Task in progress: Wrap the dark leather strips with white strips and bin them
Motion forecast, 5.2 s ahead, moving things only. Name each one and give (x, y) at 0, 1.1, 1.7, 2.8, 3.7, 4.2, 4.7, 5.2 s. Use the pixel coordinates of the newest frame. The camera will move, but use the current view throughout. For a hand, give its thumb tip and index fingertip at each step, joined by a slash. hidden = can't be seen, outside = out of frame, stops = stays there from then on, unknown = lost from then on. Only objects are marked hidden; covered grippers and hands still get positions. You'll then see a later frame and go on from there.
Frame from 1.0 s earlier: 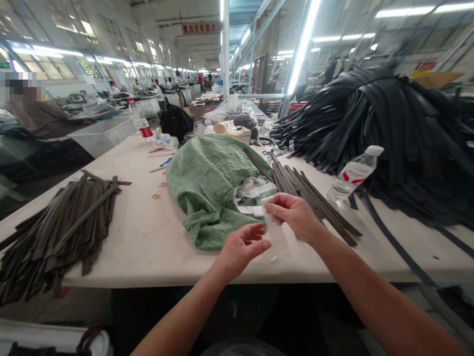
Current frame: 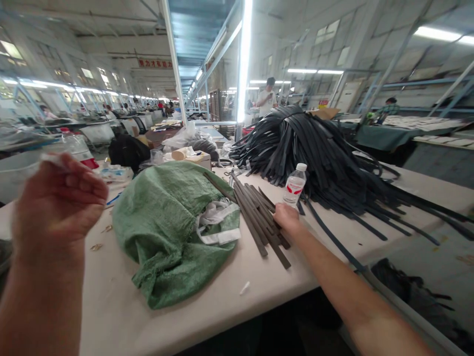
translucent white strip: hidden (162, 249) (159, 249) (157, 252) (150, 247) (166, 260) (177, 276) (182, 304)
dark leather strip: (277, 212) (241, 300) (238, 304) (234, 312) (216, 331) (206, 317) (198, 323) (194, 329)
right hand: (273, 213)/(276, 210) (242, 313)/(237, 308) (242, 311)/(236, 302) (238, 318)/(234, 307) (220, 341)/outside (208, 326)/(208, 345) (196, 327)/(199, 348) (196, 330)/(198, 348)

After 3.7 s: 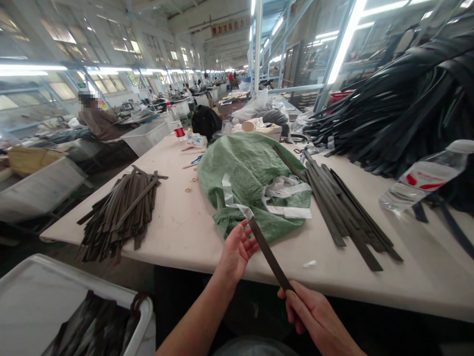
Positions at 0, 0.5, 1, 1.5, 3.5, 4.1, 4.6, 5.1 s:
translucent white strip: (231, 198) (243, 211) (251, 226) (256, 247) hidden hidden hidden hidden
dark leather strip: (283, 281) (274, 267) (269, 267) (266, 269) hidden hidden hidden hidden
dark leather strip: hidden hidden hidden hidden (367, 226) (325, 289) (359, 290) (332, 256)
dark leather strip: hidden hidden hidden hidden (377, 224) (341, 297) (381, 307) (350, 285)
translucent white strip: hidden hidden hidden hidden hidden hidden (290, 186) (271, 195)
left hand: (242, 224)/(248, 222) (260, 241)/(265, 244) (258, 241)/(264, 242) (241, 228)/(245, 223) unknown
right hand: (285, 289)/(279, 301) (275, 274)/(271, 287) (267, 269)/(266, 284) (265, 271)/(264, 284) (354, 215)/(348, 225) (325, 290)/(317, 302) (363, 298)/(346, 301) (336, 249)/(322, 255)

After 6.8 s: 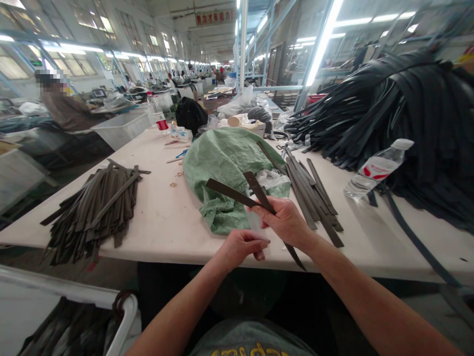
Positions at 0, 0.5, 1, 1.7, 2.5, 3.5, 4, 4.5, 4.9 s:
dark leather strip: (250, 203) (288, 217) (285, 242) (271, 233) (252, 231) (202, 241) outside hidden hidden
dark leather strip: (272, 212) (310, 238) (306, 260) (290, 251) (269, 245) (227, 256) (269, 238) (309, 221) (302, 187)
translucent white strip: (256, 225) (243, 208) (245, 200) (251, 205) (242, 218) (201, 241) outside hidden hidden
left hand: (269, 243)/(269, 247) (249, 209)/(249, 214) (251, 200)/(251, 205) (269, 227)/(272, 225) (247, 218)/(251, 218) (212, 241)/(219, 240) outside (22, 295)/(24, 289) (209, 287)/(230, 280)
right hand: (253, 207)/(250, 211) (289, 220)/(282, 223) (292, 250)/(286, 257) (273, 244)/(269, 253) (254, 240)/(251, 247) (212, 255)/(211, 251) unknown

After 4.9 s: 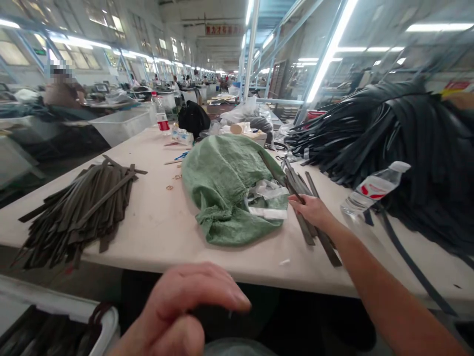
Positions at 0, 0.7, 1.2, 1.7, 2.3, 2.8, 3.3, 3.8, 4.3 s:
dark leather strip: (301, 201) (298, 188) (301, 237) (287, 229) (284, 233) (307, 252) (278, 281) (276, 280) (271, 267)
translucent white strip: hidden hidden (271, 222) (262, 231) (266, 247) (258, 236) (252, 229) (257, 237) (255, 224)
left hand: (208, 315)/(231, 304) (260, 232)/(261, 239) (285, 233)/(283, 232) (271, 237)/(271, 234) (281, 255)/(275, 253) (270, 240)/(269, 248) (260, 227)/(258, 232) (266, 237)/(265, 241) (268, 246)/(269, 240)
right hand: (291, 201)/(289, 199) (288, 188)/(288, 191) (272, 215)/(271, 223) (266, 228)/(268, 233) (266, 234)/(267, 239) (292, 246)/(280, 259) (268, 280)/(264, 302) (262, 272)/(256, 288) (269, 270)/(260, 284)

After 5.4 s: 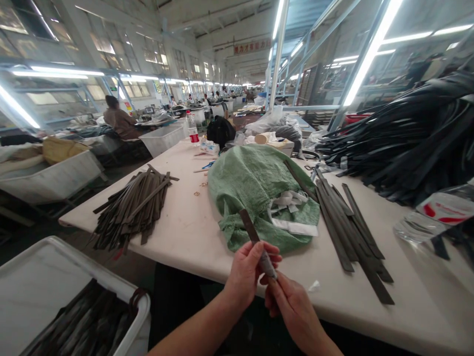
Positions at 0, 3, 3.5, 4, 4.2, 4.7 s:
bunch of dark leather strips: hidden (372, 251) (356, 227) (442, 257) (452, 314) outside
translucent white strip: (296, 227) (296, 227) (296, 227) (296, 227) (296, 227) (299, 215)
right hand: (267, 276)/(264, 290) (363, 224)/(374, 222) (340, 203)/(345, 203) (402, 212)/(389, 217) (419, 280)/(402, 288) (440, 336)/(416, 338)

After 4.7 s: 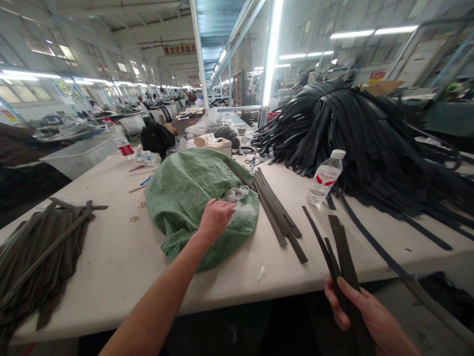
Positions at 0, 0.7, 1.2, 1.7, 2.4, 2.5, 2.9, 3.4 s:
bunch of dark leather strips: (348, 287) (259, 234) (267, 218) (271, 210) (279, 221) (286, 220) (277, 234) (270, 239)
translucent white strip: (240, 211) (241, 229) (249, 220) (247, 204) (250, 207) (244, 206) (249, 224) (238, 237)
left hand: (234, 212)/(237, 208) (225, 215)/(235, 209) (222, 180)/(225, 179) (253, 220)/(255, 228) (255, 214)/(251, 219) (252, 213)/(249, 217) (255, 228)/(250, 224) (242, 243)/(245, 249)
right hand: (333, 276)/(324, 282) (242, 232)/(246, 232) (245, 207)/(255, 210) (250, 193)/(260, 199) (258, 210)/(266, 213) (264, 204)/(273, 209) (253, 215)/(264, 226) (249, 233)/(256, 243)

